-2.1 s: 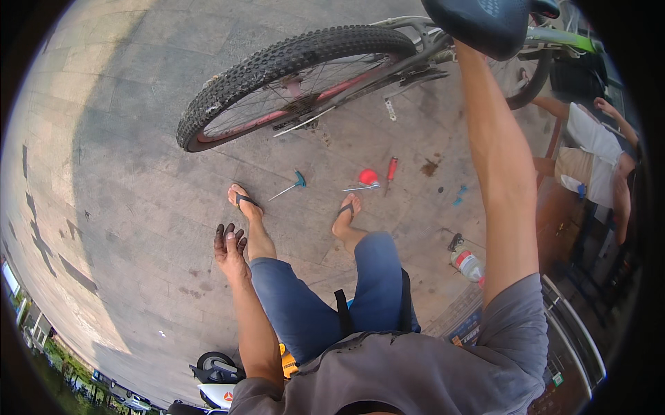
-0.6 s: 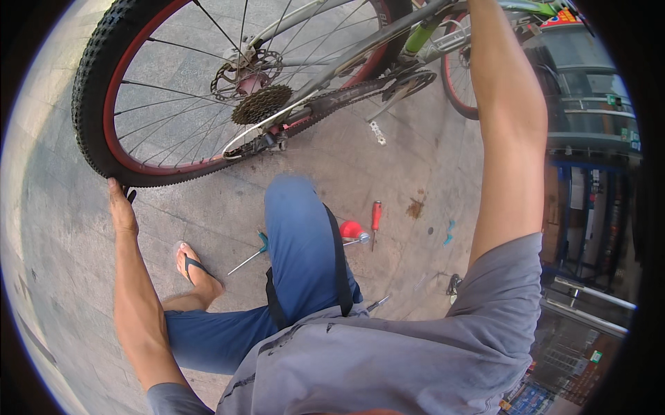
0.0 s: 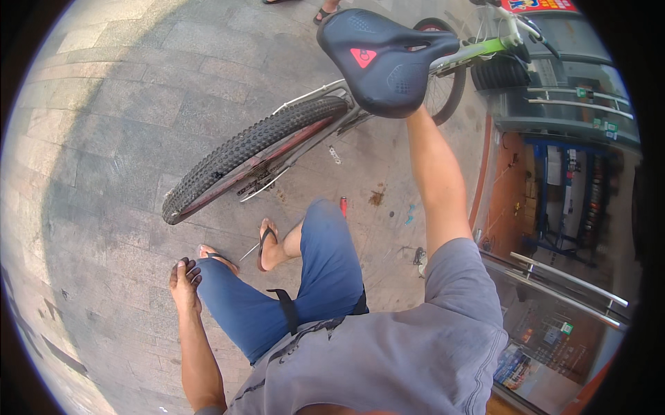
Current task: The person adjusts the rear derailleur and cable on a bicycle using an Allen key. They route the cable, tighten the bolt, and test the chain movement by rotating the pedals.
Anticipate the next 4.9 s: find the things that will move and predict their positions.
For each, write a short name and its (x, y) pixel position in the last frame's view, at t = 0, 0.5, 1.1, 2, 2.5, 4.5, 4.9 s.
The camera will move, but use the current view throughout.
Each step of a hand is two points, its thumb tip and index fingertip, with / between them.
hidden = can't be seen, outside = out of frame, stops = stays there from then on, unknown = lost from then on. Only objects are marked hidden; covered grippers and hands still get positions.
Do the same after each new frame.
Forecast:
green and silver mountain bicycle: (353, 109) (350, 111) (332, 103) (347, 96) (338, 101) (370, 96) (361, 99)
left hand: (180, 261)/(186, 259) (309, 153)/(316, 147) (274, 177)/(278, 169) (369, 120)/(379, 118) (358, 107)/(371, 103) (355, 173)/(355, 177) (357, 162)/(358, 165)
right hand: (370, 52)/(384, 34) (369, 87)/(315, 72) (398, 61)/(335, 85) (401, 40)/(355, 70) (347, 95)/(329, 64) (378, 32)/(380, 36) (380, 13)/(383, 19)

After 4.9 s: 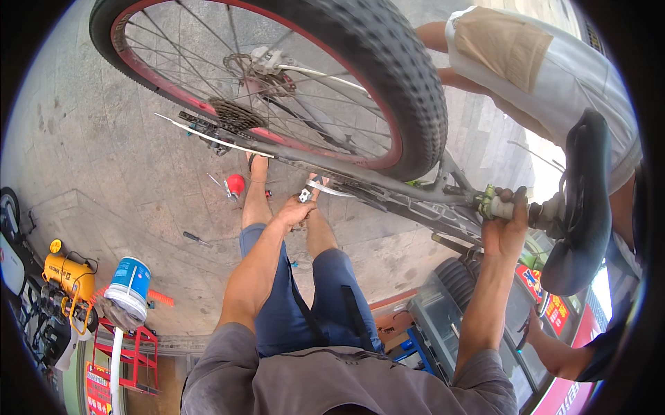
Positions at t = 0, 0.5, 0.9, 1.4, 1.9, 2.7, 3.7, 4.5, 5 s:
green and silver mountain bicycle: (400, 189) (395, 176) (403, 169) (399, 179) (383, 171) (398, 190) (398, 181) (393, 174) (404, 191)
left hand: (316, 205)/(313, 207) (402, 239)/(397, 245) (407, 244)/(398, 242) (350, 218)/(346, 216) (321, 198)/(317, 199) (392, 237)/(384, 238) (407, 245)/(401, 245) (329, 199)/(319, 200) (389, 238)/(384, 238)
right hand: (523, 192)/(515, 196) (530, 192)/(521, 193) (538, 197)/(529, 201) (540, 206)/(530, 209) (534, 202)/(525, 205) (536, 206)/(526, 210) (531, 201)/(522, 203) (531, 204)/(521, 206) (537, 209)/(525, 210)

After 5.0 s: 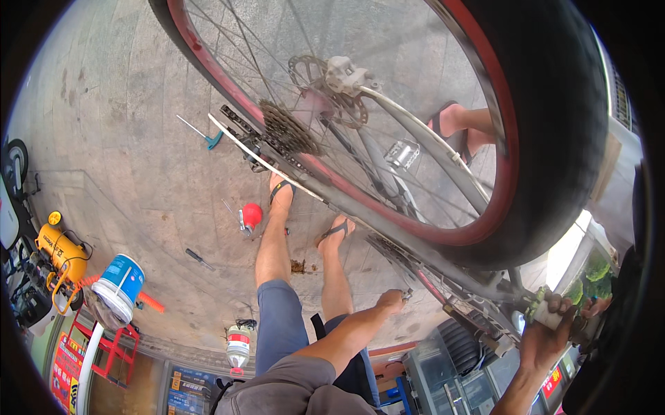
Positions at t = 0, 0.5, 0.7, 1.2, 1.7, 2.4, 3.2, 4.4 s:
green and silver mountain bicycle: (436, 261) (433, 244) (432, 252) (436, 259) (431, 233) (440, 240) (433, 245) (451, 212)
left hand: (406, 301)/(399, 299) (337, 241)/(328, 239) (389, 293)/(378, 291) (376, 274)/(370, 272) (403, 294)/(389, 290) (336, 230)/(328, 231) (381, 275)/(375, 274) (420, 306)/(413, 302)
right hand: (575, 310)/(564, 310) (572, 300)/(562, 301) (566, 301)/(556, 302) (581, 310)/(569, 309) (568, 291)/(558, 294) (578, 296)/(568, 296) (583, 304)/(572, 301) (581, 283)/(570, 281)

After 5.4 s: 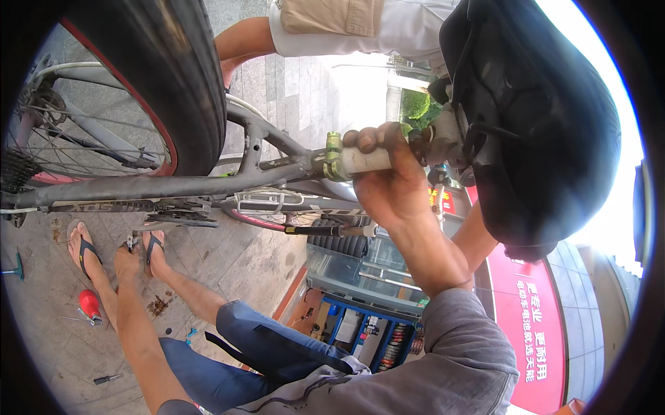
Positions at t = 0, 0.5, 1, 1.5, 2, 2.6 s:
green and silver mountain bicycle: (234, 182) (212, 182) (236, 170) (190, 160) (212, 153) (203, 146)
left hand: (138, 245)/(131, 245) (213, 260)/(207, 266) (209, 249)/(202, 252) (144, 241)/(140, 246) (260, 253)/(253, 257) (188, 244)/(184, 247)
right hand: (402, 132)/(388, 142) (385, 135)/(374, 144) (409, 134)/(393, 141) (396, 125)/(383, 134) (402, 129)/(388, 136) (411, 135)/(397, 141)

